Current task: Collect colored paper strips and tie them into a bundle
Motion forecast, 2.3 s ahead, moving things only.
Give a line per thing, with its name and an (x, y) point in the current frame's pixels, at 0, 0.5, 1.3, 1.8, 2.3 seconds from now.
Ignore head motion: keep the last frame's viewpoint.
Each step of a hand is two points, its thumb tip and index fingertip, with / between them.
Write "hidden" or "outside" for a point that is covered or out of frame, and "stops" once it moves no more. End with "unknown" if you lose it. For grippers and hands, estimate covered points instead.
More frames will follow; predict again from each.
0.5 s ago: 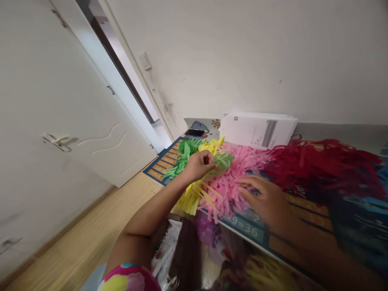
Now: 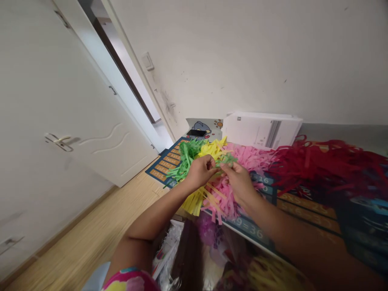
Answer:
light green paper strips: (225, 160) (220, 166) (224, 168) (210, 172) (211, 172)
right hand: (219, 161)/(225, 169) (222, 160)/(223, 162) (231, 159)/(232, 159) (224, 178)/(226, 178) (226, 179)/(219, 173)

